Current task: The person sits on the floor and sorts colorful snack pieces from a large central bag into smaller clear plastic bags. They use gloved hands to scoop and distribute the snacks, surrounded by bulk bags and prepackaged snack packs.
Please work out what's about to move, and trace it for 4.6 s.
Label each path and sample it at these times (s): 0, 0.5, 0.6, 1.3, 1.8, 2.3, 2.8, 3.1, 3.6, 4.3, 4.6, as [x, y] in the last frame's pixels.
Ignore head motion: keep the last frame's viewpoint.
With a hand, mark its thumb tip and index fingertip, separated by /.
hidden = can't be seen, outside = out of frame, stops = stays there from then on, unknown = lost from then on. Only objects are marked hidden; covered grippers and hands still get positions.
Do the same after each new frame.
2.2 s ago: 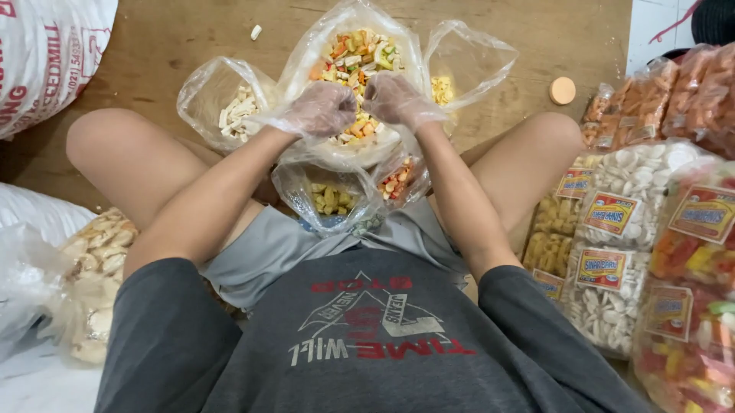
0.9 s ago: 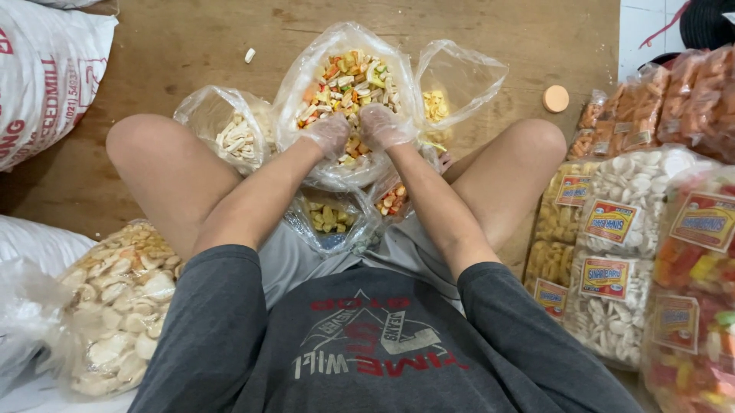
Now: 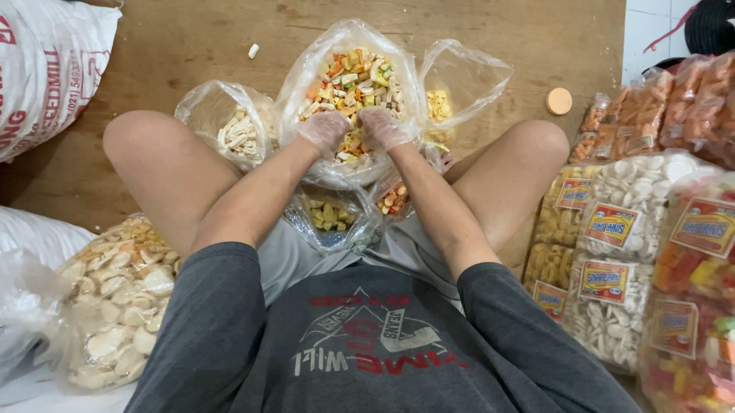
handful of yellow snack pieces: hidden hidden hidden hidden [340, 131] [332, 173] [334, 201] hidden hidden hidden hidden
left hand: [340, 132]/[338, 131] [329, 134]/[326, 131] [327, 130]/[327, 128] [329, 118]/[342, 108] [331, 149]/[329, 142] [328, 192]/[321, 187] [329, 222]/[317, 217] [329, 234]/[321, 218] [333, 248]/[328, 227] [345, 149]/[354, 151] [347, 167]/[356, 164]
right hand: [360, 129]/[357, 125] [359, 126]/[360, 123] [359, 123]/[360, 122] [350, 126]/[355, 117] [343, 134]/[344, 129] [326, 189]/[332, 177] [328, 223]/[334, 212] [331, 238]/[343, 223] [336, 238]/[343, 227] [378, 132]/[370, 134] [377, 129]/[365, 130]

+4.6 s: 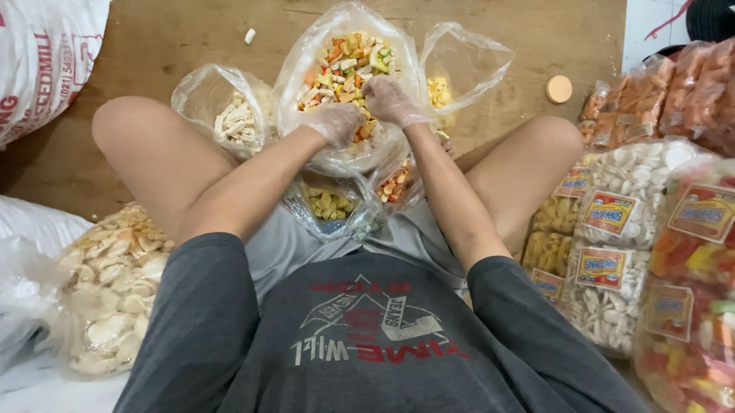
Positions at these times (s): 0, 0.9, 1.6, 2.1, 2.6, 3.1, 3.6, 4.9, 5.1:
handful of yellow snack pieces: hidden hidden hidden hidden [333, 109] [334, 124] [329, 171] hidden hidden
left hand: [345, 138]/[354, 136] [348, 135]/[349, 139] [339, 130]/[339, 139] [327, 120]/[325, 127] [332, 126]/[322, 124] [326, 151]/[317, 138] [321, 195]/[314, 169] [332, 157]/[319, 157] [321, 125]/[315, 125]
right hand: [375, 100]/[363, 100] [349, 112]/[351, 110] [360, 116]/[356, 114] [360, 104]/[357, 98] [361, 98]/[354, 94] [336, 125]/[344, 117] [334, 185]/[338, 173] [332, 159]/[342, 153] [344, 129]/[348, 121]

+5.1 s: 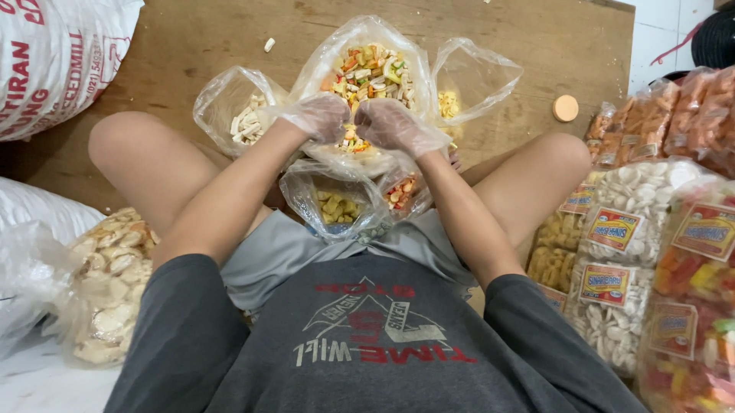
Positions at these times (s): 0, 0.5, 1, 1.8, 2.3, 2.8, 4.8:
handful of yellow snack pieces: hidden hidden hidden hidden [391, 81] [468, 74] hidden
left hand: [335, 132]/[329, 131] [346, 129]/[344, 124] [349, 119]/[347, 115] [346, 105]/[344, 103] [378, 87]/[386, 86] [457, 77]/[461, 82] [368, 97]/[370, 93]
right hand: [358, 136]/[362, 129] [354, 134]/[349, 124] [357, 143]/[348, 131] [354, 126]/[355, 118] [403, 82]/[394, 84] [496, 79]/[496, 73] [379, 117]/[370, 108]

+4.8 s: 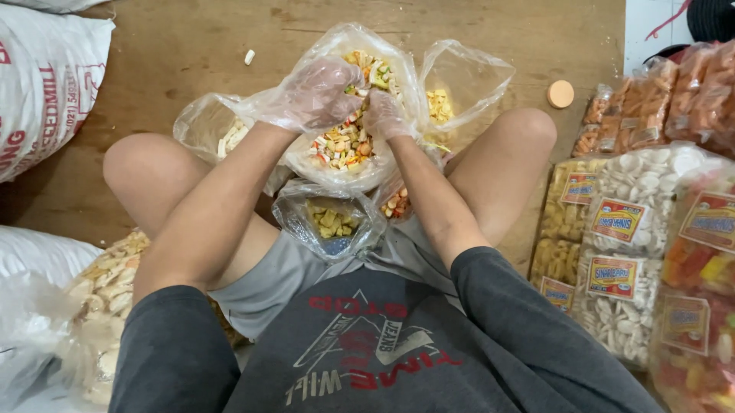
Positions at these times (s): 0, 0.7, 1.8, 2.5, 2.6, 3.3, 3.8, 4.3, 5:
handful of yellow snack pieces: [353, 91] [349, 90] [339, 116] [337, 108] [339, 104] [386, 80] [469, 74] hidden hidden
left hand: [355, 94]/[357, 89] [354, 94]/[348, 93] [325, 131]/[326, 123] [336, 123]/[337, 117] [337, 120]/[339, 116] [398, 98]/[383, 92] [456, 74]/[450, 83] [469, 79]/[464, 78] [347, 96]/[353, 102]
right hand: [369, 112]/[359, 103] [356, 118]/[346, 106] [338, 135]/[334, 117] [325, 133]/[327, 115] [328, 133]/[329, 115] [385, 104]/[389, 92] [482, 83]/[480, 72] [495, 84]/[497, 66] [386, 86]/[378, 85]

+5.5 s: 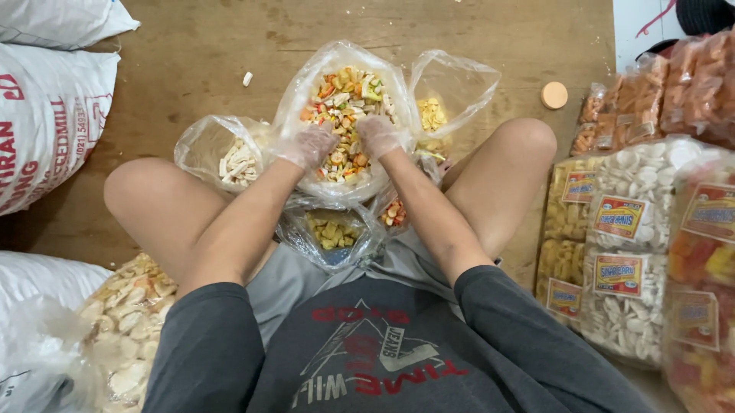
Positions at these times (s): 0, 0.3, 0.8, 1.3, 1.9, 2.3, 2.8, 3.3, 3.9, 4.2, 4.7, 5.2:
handful of yellow snack pieces: hidden hidden hidden hidden [337, 122] [367, 92] [444, 82] [466, 81] hidden hidden hidden hidden
left hand: [321, 141]/[323, 138] [320, 143]/[322, 143] [323, 140]/[321, 139] [321, 142]/[320, 139] [328, 132]/[331, 126] [362, 105]/[362, 98] [441, 84]/[440, 86] [457, 80]/[452, 90] [412, 76]/[420, 75] [360, 90]/[369, 90] [328, 150]/[332, 142] [330, 154]/[332, 150]
right hand: [364, 134]/[365, 133] [367, 134]/[368, 137] [368, 137]/[373, 137] [341, 146]/[336, 137] [340, 137]/[341, 131] [369, 109]/[372, 97] [451, 87]/[450, 77] [472, 85]/[475, 77] [458, 85]/[463, 71] [400, 86]/[396, 82] [367, 144]/[366, 146] [359, 151]/[360, 144]

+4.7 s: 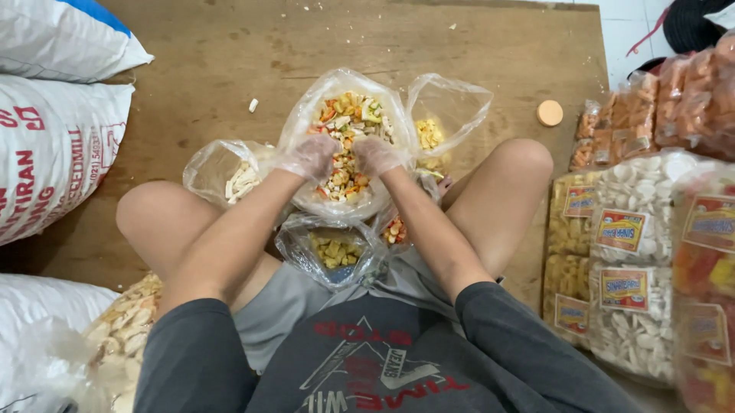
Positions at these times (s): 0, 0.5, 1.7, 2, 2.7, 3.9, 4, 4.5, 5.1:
handful of yellow snack pieces: hidden hidden hidden hidden [337, 140] [337, 112] [339, 111] [363, 106] [459, 88]
left hand: [327, 165]/[330, 158] [330, 170]/[331, 165] [325, 177]/[325, 178] [329, 186]/[328, 179] [326, 154]/[326, 146] [343, 121]/[336, 120] [343, 121]/[336, 118] [366, 110]/[356, 116] [468, 82]/[439, 99]
right hand: [365, 159]/[364, 161] [357, 165]/[358, 159] [354, 171]/[356, 160] [350, 168]/[347, 155] [344, 150]/[335, 137] [340, 105]/[336, 97] [342, 104]/[339, 97] [365, 99]/[364, 89] [462, 86]/[470, 75]

